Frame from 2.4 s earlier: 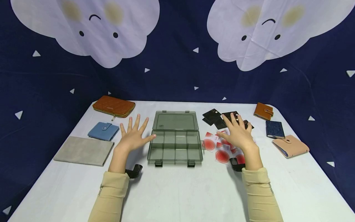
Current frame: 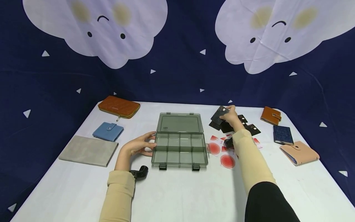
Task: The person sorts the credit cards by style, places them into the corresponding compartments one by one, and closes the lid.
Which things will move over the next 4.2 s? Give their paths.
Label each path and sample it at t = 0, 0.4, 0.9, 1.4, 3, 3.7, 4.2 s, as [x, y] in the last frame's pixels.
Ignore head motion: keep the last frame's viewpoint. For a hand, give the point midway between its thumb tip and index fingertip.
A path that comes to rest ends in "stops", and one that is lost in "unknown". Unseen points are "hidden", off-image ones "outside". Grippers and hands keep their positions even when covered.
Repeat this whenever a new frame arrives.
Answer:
black credit card: [220, 115] [211, 110] [185, 117] [168, 138] [167, 144] stops
right hand: [223, 113] [216, 109] [188, 113] [171, 133] [212, 123] [214, 124] [215, 119]

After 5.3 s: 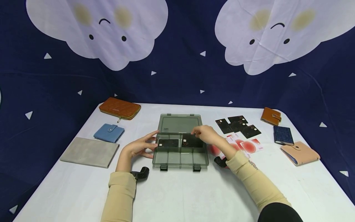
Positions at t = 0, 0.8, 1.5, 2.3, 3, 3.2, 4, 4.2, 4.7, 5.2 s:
black credit card: [224, 126] [224, 126] [224, 126] [216, 126] [215, 125] [214, 125] [181, 126] [174, 135] [169, 142] [168, 143]
right hand: [194, 135] [194, 139] [223, 133] [221, 132] [220, 130] [219, 125] [187, 123] [180, 131] [176, 137] [173, 138]

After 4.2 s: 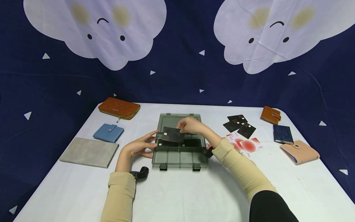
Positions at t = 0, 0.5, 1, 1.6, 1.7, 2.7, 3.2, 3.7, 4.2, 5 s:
black credit card: [173, 135] [168, 142] [167, 143] stops
black credit card: [232, 126] [232, 126] [232, 126] hidden hidden [218, 123] [215, 117] [195, 129] [192, 142] [192, 145]
right hand: [179, 130] [175, 137] [173, 137] [213, 124] [218, 125] [223, 126] [219, 118] [201, 125] [196, 139] [223, 127]

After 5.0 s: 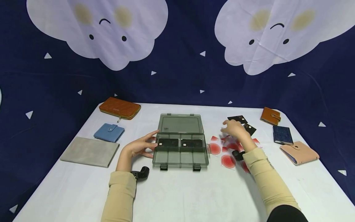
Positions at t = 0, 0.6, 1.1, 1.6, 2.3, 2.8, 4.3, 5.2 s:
black credit card: [250, 129] [245, 133] [244, 129] [236, 121] [194, 123] [173, 136] [168, 144] [168, 144]
black credit card: [237, 119] [237, 119] [237, 119] [237, 119] [237, 119] [237, 119] [241, 119] [226, 123]
right hand: [223, 128] [249, 126] [246, 128] [235, 121] [200, 121] [181, 130] [224, 120] [227, 124]

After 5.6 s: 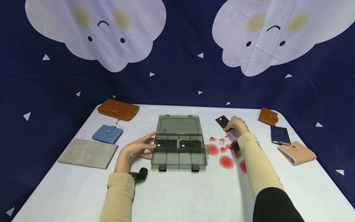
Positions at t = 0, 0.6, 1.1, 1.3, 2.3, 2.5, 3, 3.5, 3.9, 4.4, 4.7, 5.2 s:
black credit card: [224, 123] [207, 119] [194, 139] [191, 144] stops
red and white credit card: [213, 147] [213, 147] [213, 147] [213, 147] [213, 147] [213, 147] [215, 139] [214, 132] [198, 129] [176, 147] [168, 158] [166, 159]
right hand: [229, 126] [212, 118] [197, 134] [196, 140] [214, 141] [216, 147] [218, 139] [218, 130] [202, 126] [184, 142] [175, 154] [173, 156]

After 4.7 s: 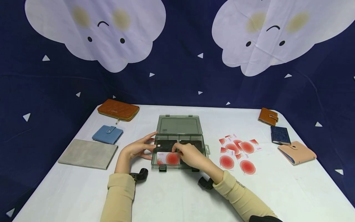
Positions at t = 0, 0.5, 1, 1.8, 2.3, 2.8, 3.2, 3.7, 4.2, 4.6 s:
red and white credit card: [230, 146] [230, 146] [229, 145] [228, 144] [224, 136] [201, 136] [192, 155] [192, 159] stops
right hand: [175, 154] [173, 156] [202, 132] [228, 143] [227, 131] [204, 132] [193, 149] [192, 155] [199, 145] [223, 136]

